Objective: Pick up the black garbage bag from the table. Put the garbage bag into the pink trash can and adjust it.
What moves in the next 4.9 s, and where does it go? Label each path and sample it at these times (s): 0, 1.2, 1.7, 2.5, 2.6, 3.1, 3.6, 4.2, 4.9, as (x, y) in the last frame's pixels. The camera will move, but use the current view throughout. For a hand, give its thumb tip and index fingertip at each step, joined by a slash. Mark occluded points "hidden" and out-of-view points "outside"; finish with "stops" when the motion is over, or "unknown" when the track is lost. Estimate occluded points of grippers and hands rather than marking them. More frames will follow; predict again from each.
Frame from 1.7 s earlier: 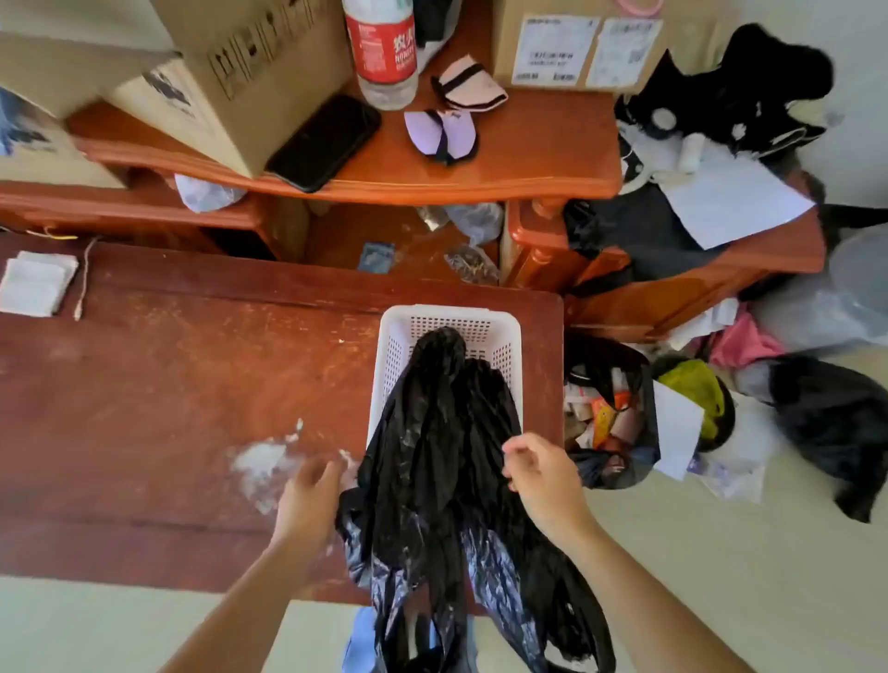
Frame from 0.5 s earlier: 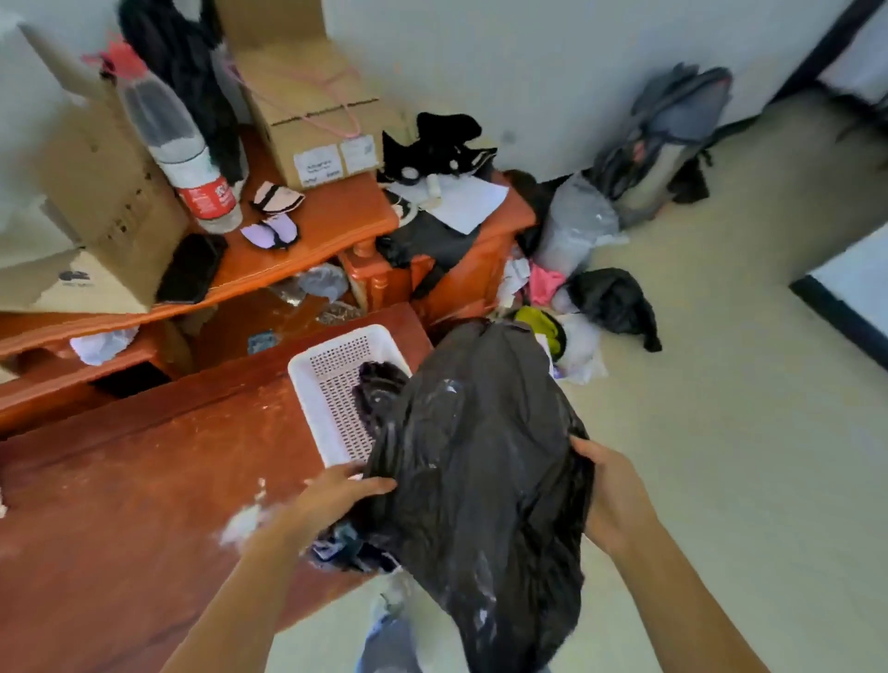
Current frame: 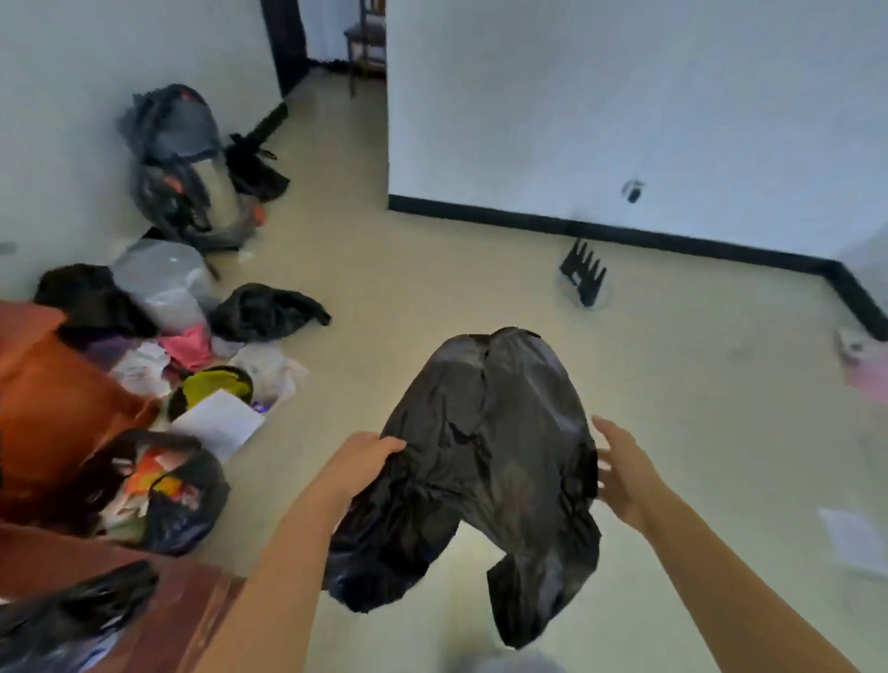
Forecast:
black garbage bag: (483, 451) outside outside outside outside outside outside outside outside
left hand: (407, 440)/(415, 458) outside outside outside outside outside outside outside outside
right hand: (584, 423)/(581, 425) outside outside outside outside outside outside outside outside

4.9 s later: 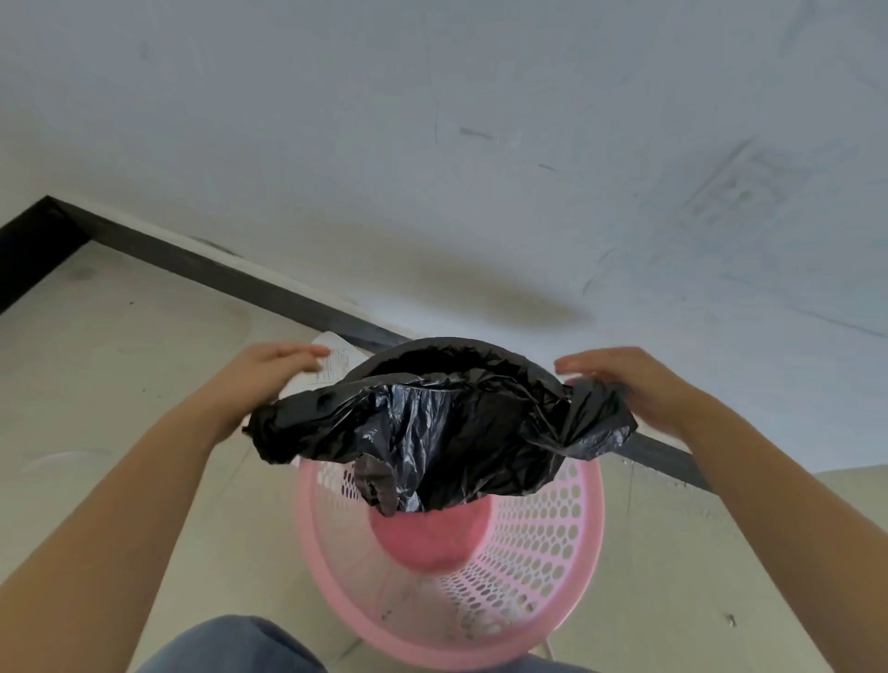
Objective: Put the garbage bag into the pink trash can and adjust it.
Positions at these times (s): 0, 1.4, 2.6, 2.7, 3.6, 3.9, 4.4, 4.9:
black garbage bag: (444, 423) (433, 529) (438, 479) (439, 480) (427, 477) (435, 473) (423, 494) (439, 487)
left hand: (323, 364)/(340, 355) outside (316, 500)/(348, 501) (319, 501)/(351, 503) (292, 446)/(264, 403) (279, 429)/(281, 400) (418, 576)/(387, 515) (367, 517)/(356, 472)
right hand: (566, 371)/(551, 375) (578, 567)/(585, 574) (579, 467)/(560, 495) (580, 474)/(567, 500) (555, 466)/(574, 383) (556, 467)/(575, 384) (528, 476)/(533, 374) (485, 569)/(498, 497)

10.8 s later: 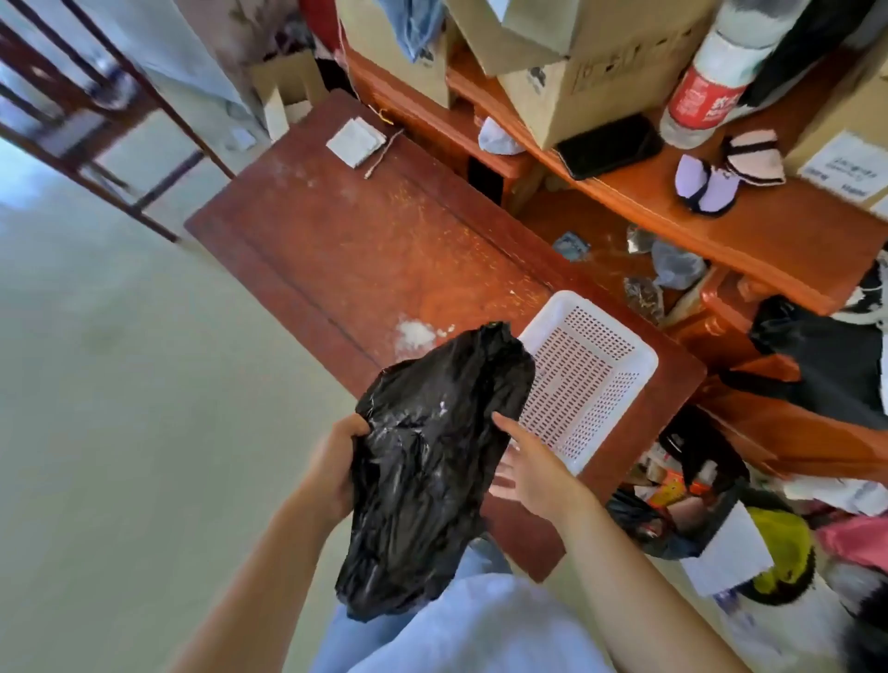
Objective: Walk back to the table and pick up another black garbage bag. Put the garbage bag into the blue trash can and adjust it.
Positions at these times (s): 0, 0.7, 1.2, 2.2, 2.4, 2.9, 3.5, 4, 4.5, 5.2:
black garbage bag: (430, 465) (52, 462) outside outside outside outside outside outside outside outside
left hand: (374, 434)/(396, 436) outside outside outside outside outside outside outside outside outside
right hand: (487, 417)/(476, 429) outside/(5, 378) outside outside outside outside outside outside outside outside

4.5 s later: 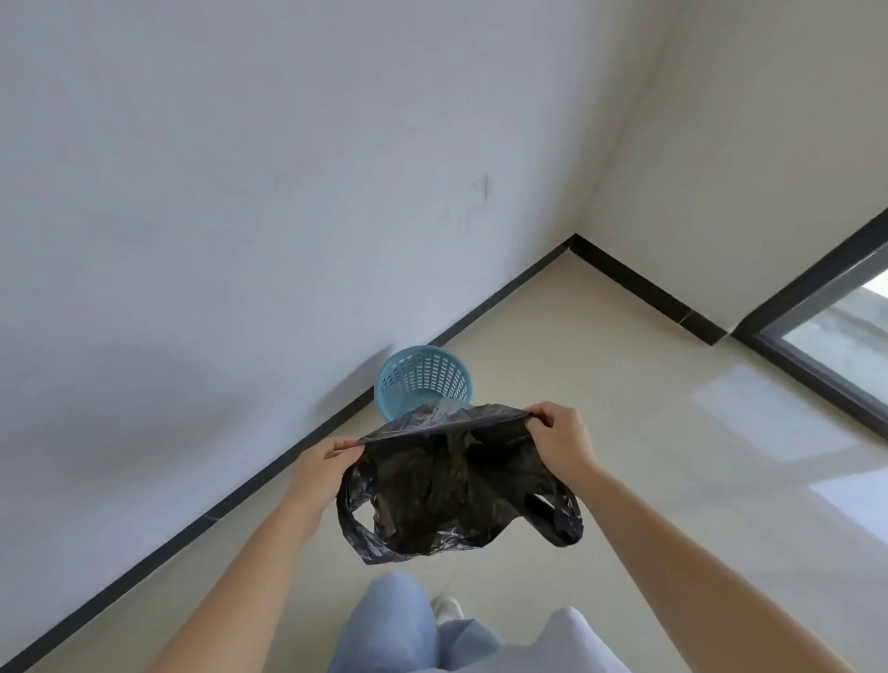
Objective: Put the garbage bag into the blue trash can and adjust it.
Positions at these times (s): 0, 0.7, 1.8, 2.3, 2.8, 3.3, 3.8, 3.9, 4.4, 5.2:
black garbage bag: (451, 479) (428, 359) (422, 384) (411, 381) (413, 380) (414, 371) (430, 373) (433, 376) (434, 385) (431, 387)
left hand: (363, 443)/(371, 447) (381, 364)/(384, 364) (381, 373)/(379, 373) (372, 371)/(368, 376) (365, 383)/(364, 382) (452, 380)/(439, 376) (460, 390)/(457, 394) (468, 402)/(464, 403) (471, 415)/(466, 414) (428, 406)/(435, 414)
right hand: (533, 421)/(518, 416) (471, 332)/(460, 336) (433, 343)/(434, 345) (415, 339)/(417, 342) (428, 339)/(424, 333) (460, 361)/(451, 357) (468, 361)/(472, 360) (470, 363)/(475, 366) (462, 367)/(461, 372) (453, 367)/(454, 367)

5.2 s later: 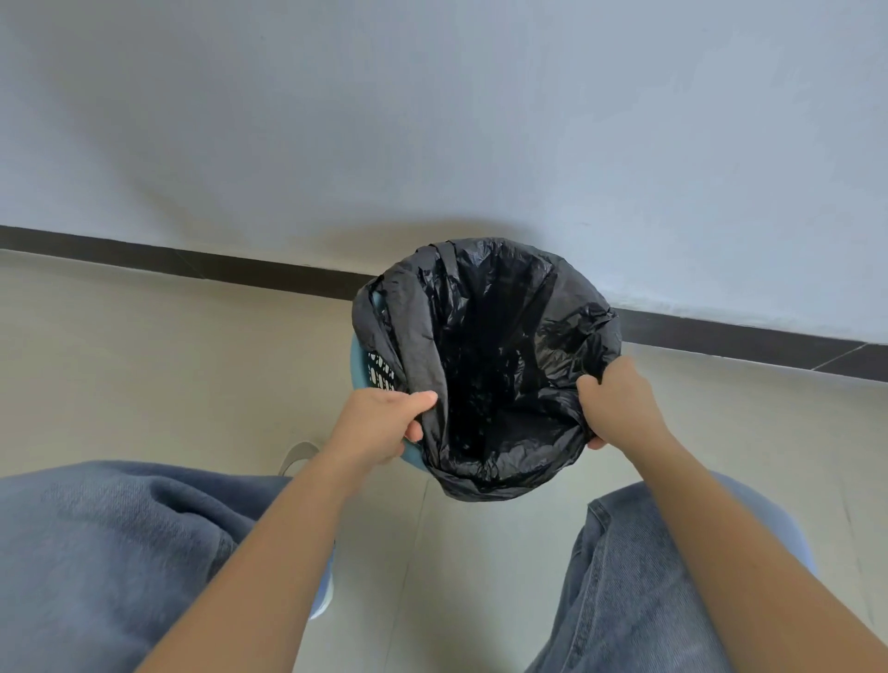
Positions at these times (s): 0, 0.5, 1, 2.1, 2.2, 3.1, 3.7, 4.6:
black garbage bag: (488, 364) (472, 353) (465, 362) (467, 373) (466, 372) (481, 369) (472, 371) (476, 378)
left hand: (432, 388)/(429, 419) (364, 433)/(385, 446) (393, 451)/(402, 447) (351, 357)/(361, 358) (348, 324)/(352, 323) (389, 336)/(409, 300) (434, 438)/(412, 418) (423, 401)/(417, 377)
right hand: (590, 379)/(593, 382) (592, 374)/(595, 376) (589, 372)/(593, 372) (580, 361)/(589, 367) (576, 348)/(587, 353) (496, 438)/(544, 457) (547, 408)/(553, 397) (585, 343)/(596, 295)

